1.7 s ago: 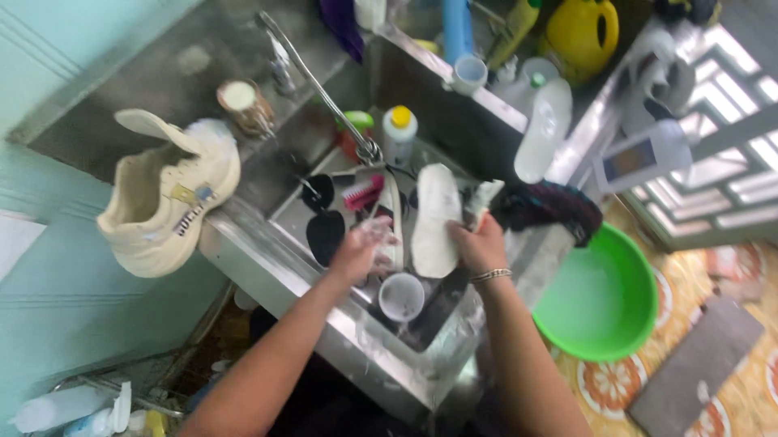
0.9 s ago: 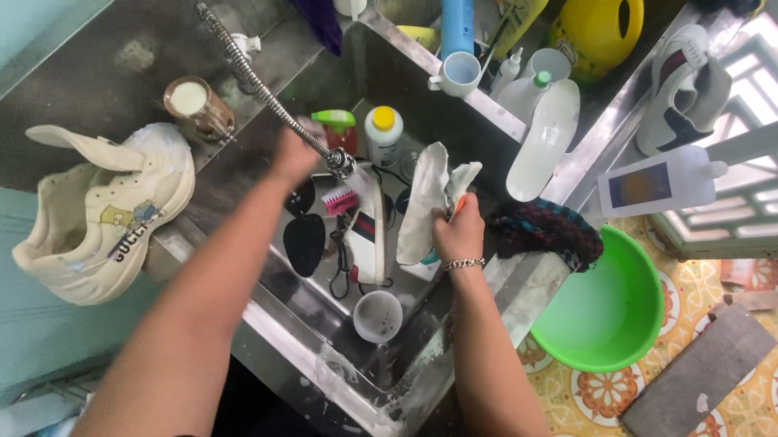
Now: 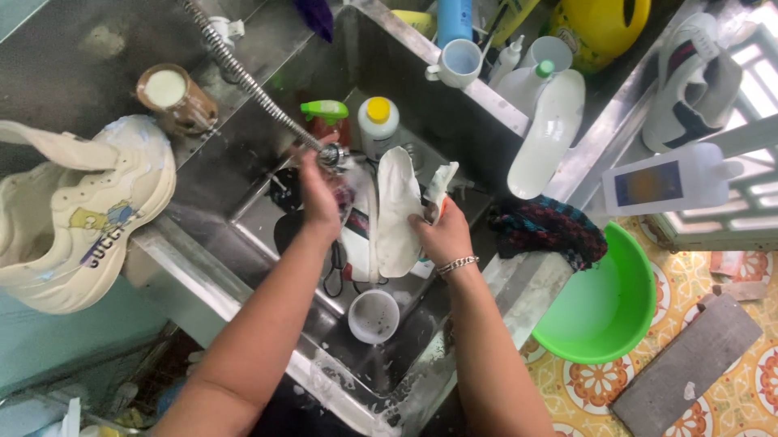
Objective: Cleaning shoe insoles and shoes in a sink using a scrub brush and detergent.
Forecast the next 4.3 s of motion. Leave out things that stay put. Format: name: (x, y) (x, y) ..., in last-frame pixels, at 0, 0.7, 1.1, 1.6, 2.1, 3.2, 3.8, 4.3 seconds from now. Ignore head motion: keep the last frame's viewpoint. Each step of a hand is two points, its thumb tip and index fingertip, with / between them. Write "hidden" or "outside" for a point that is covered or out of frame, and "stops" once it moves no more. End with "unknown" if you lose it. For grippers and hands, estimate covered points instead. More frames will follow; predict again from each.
white shoe insole: (397, 212) (382, 195) (378, 184) (376, 188) (374, 220) (375, 203) (371, 195) (372, 216)
white scrub brush with orange grip: (439, 194) (433, 194) (431, 192) (425, 195) (424, 209) (437, 192) (390, 207) (391, 204)
left hand: (299, 151)/(330, 146) (334, 147)/(362, 136) (329, 150)/(359, 137) (327, 150)/(358, 138) (343, 141)/(340, 123) (332, 144)/(385, 146) (327, 168)/(384, 158) (332, 159)/(375, 161)
right hand: (411, 219)/(423, 207) (404, 220)/(415, 208) (396, 218)/(413, 207) (393, 220)/(408, 208) (395, 242)/(405, 221) (407, 205)/(417, 204) (378, 209)/(390, 199) (382, 205)/(387, 191)

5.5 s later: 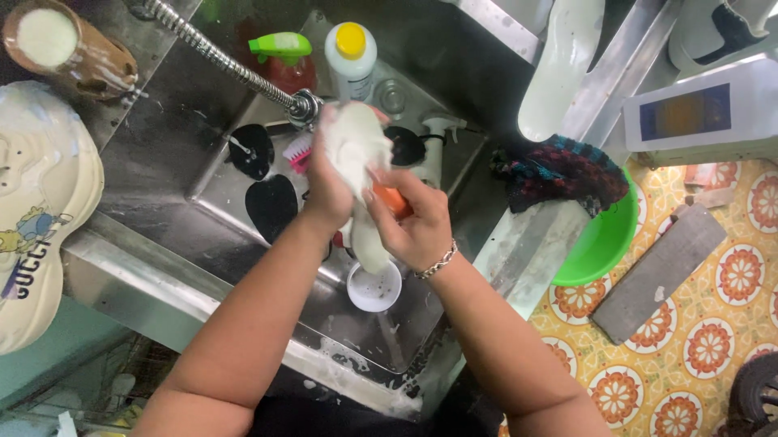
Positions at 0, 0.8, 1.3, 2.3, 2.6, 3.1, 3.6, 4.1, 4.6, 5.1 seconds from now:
white shoe insole: (362, 182) (375, 216) (361, 184) (370, 196) (372, 196) (354, 179) (376, 180) (397, 185) (392, 182) (397, 174)
white scrub brush with orange grip: (379, 186) (398, 157) (380, 187) (396, 165) (405, 163) (456, 134) (456, 129) (463, 120) (458, 130) (464, 126)
left hand: (322, 115)/(377, 122) (330, 129)/(374, 120) (319, 108)/(374, 119) (310, 116)/(366, 126) (326, 111)/(376, 123) (288, 110)/(331, 106) (334, 107)/(375, 103) (332, 101)/(409, 105) (312, 104)/(396, 96) (354, 111)/(360, 67)
right hand: (375, 187)/(383, 173) (386, 164)/(396, 152) (376, 189)/(383, 174) (379, 174)/(387, 161) (399, 166)/(408, 159) (448, 135)/(464, 130) (448, 129)/(465, 116) (459, 125)/(468, 112) (444, 138)/(436, 140) (414, 162)/(433, 145)

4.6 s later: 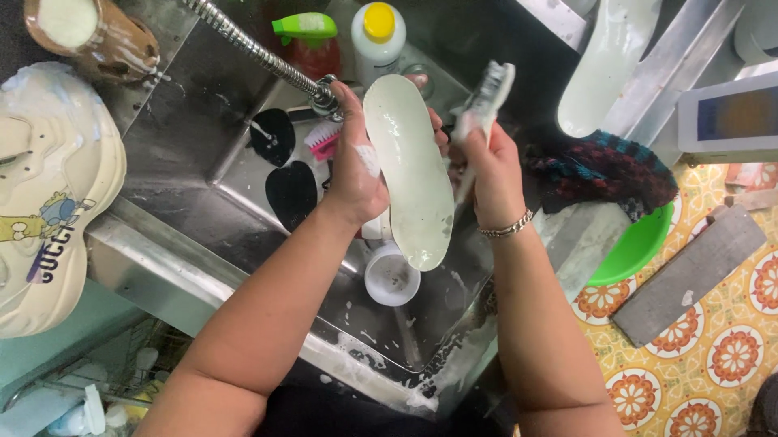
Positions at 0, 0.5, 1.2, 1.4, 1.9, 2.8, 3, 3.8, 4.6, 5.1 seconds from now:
white shoe insole: (410, 171) (416, 163) (389, 277) (402, 351) (338, 389) (398, 357) (411, 387) (398, 414) (466, 341) (463, 338)
white scrub brush with orange grip: (483, 119) (490, 114) (464, 232) (499, 309) (404, 249) (454, 316) (482, 323) (450, 331) (506, 362) (503, 348)
left hand: (329, 86)/(419, 80) (374, 94)/(382, 47) (405, 299)/(405, 214) (419, 364)/(412, 299) (362, 371)/(319, 350) (410, 393)/(361, 383) (424, 427)/(372, 394) outside/(394, 435) (464, 352)/(471, 337) (454, 346)/(467, 333)
right hand: (468, 127)/(459, 129) (434, 152)/(456, 135) (411, 284)/(419, 253) (421, 334)/(446, 313) (421, 260)/(422, 243) (431, 343)/(446, 325) (439, 343)/(457, 323) (409, 356)/(408, 333) (506, 367)/(518, 351) (491, 356)/(511, 343)

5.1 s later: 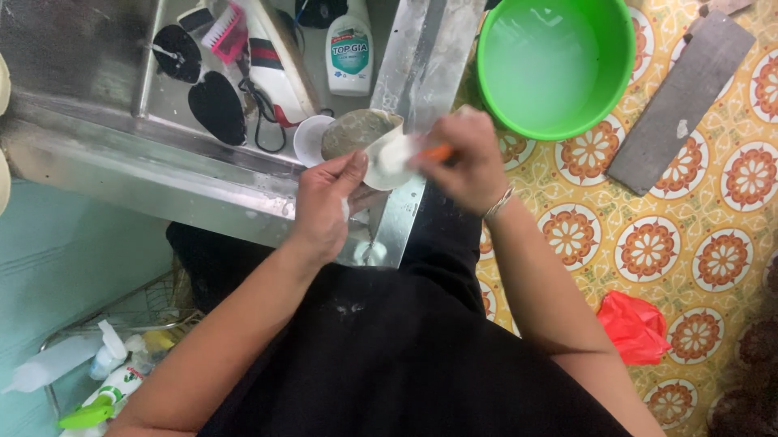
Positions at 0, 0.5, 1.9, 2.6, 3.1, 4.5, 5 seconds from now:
white scrub brush with orange grip: (419, 154) (436, 138) (419, 165) (438, 145) (435, 147) (417, 157) (388, 188)
right hand: (411, 166)/(425, 145) (418, 154)/(428, 140) (405, 176)/(418, 165) (412, 162)/(427, 151) (412, 166)/(426, 154) (401, 166)/(414, 154) (395, 174)/(407, 165)

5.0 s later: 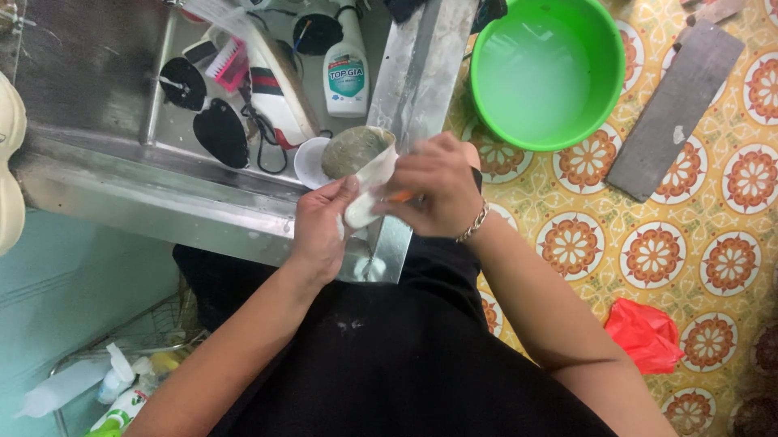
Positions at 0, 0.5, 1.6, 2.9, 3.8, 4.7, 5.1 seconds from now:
white shoe insole: (363, 163) (368, 169) (265, 53) outside outside (174, 99) (335, 166)
white scrub brush with orange grip: (382, 202) (426, 164) (317, 92) hidden hidden (359, 103) (360, 119)
left hand: (353, 181)/(372, 179) (350, 182)/(372, 180) (223, 90)/(233, 84) (225, 27)/(217, 22) (242, 22)/outside (156, 150)/(179, 128) (328, 187)/(322, 166)
right hand: (389, 188)/(399, 179) (398, 182)/(409, 172) (332, 102)/(327, 81) (250, 49)/(246, 49) outside (322, 57)/(333, 35) (372, 122)/(363, 97)

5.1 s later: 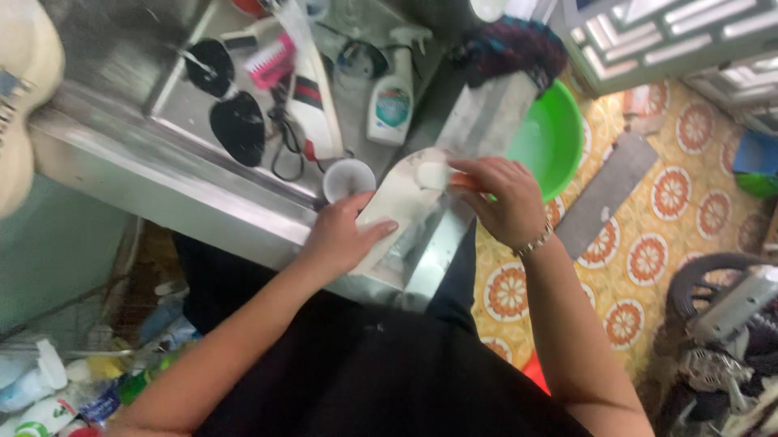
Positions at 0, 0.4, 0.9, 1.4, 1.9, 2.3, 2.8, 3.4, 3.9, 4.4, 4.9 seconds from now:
white shoe insole: (399, 206) (401, 204) (402, 204) (403, 205) (398, 203) (403, 204) (398, 201) (403, 203) (402, 199) (387, 180) (285, 47)
white scrub brush with orange grip: (449, 177) (429, 200) (443, 180) (454, 170) (421, 205) (458, 154) (429, 192) (444, 186) (416, 211) (505, 146) (449, 175)
left hand: (394, 226)/(379, 201) (398, 229)/(379, 200) (398, 231)/(378, 203) (395, 231)/(375, 198) (389, 238)/(375, 195) (391, 239)/(374, 198) (394, 238)/(372, 198) (393, 236)/(373, 198) (392, 236)/(372, 199) (378, 207)/(362, 183) (290, 64)/(292, 58)
right hand: (458, 182)/(459, 160) (439, 195)/(438, 185) (444, 188)/(442, 184) (444, 184)/(448, 182) (434, 193)/(434, 196) (436, 177)/(439, 174) (427, 192)/(428, 187) (429, 193)/(436, 185) (427, 204)/(432, 196) (484, 154)/(496, 148) (441, 179)/(455, 166)

